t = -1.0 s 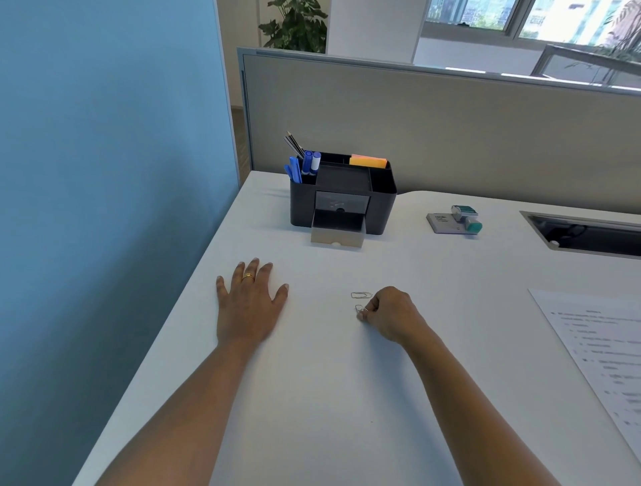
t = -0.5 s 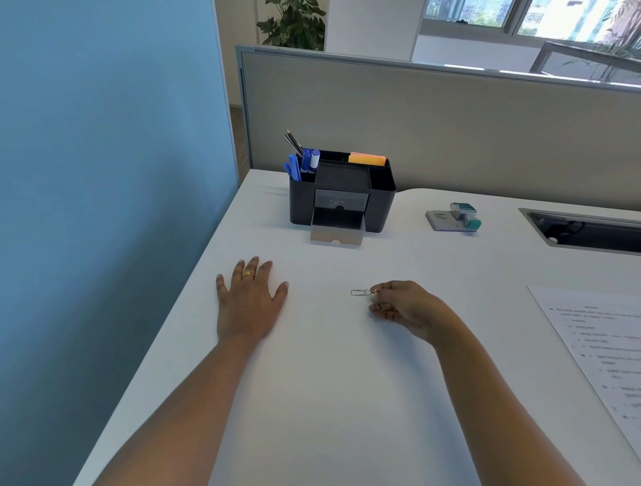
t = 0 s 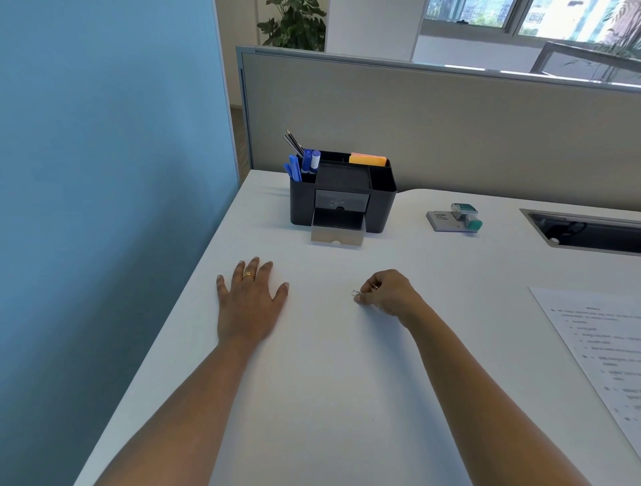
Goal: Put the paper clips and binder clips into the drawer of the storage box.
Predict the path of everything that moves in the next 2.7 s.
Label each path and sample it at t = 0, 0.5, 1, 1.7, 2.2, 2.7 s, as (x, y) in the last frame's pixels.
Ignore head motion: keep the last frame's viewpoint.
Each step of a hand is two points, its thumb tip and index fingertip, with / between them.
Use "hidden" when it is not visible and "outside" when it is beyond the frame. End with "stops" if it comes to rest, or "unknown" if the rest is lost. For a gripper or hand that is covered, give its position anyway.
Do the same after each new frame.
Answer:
small translucent storage box drawer: (338, 228) (338, 228) (338, 228) (332, 227) (330, 219) (328, 217)
right hand: (353, 296)/(361, 293) (343, 271)/(339, 272) (349, 207)/(350, 206) (338, 229)/(346, 179) (342, 213)/(343, 180) (347, 206)/(344, 179)

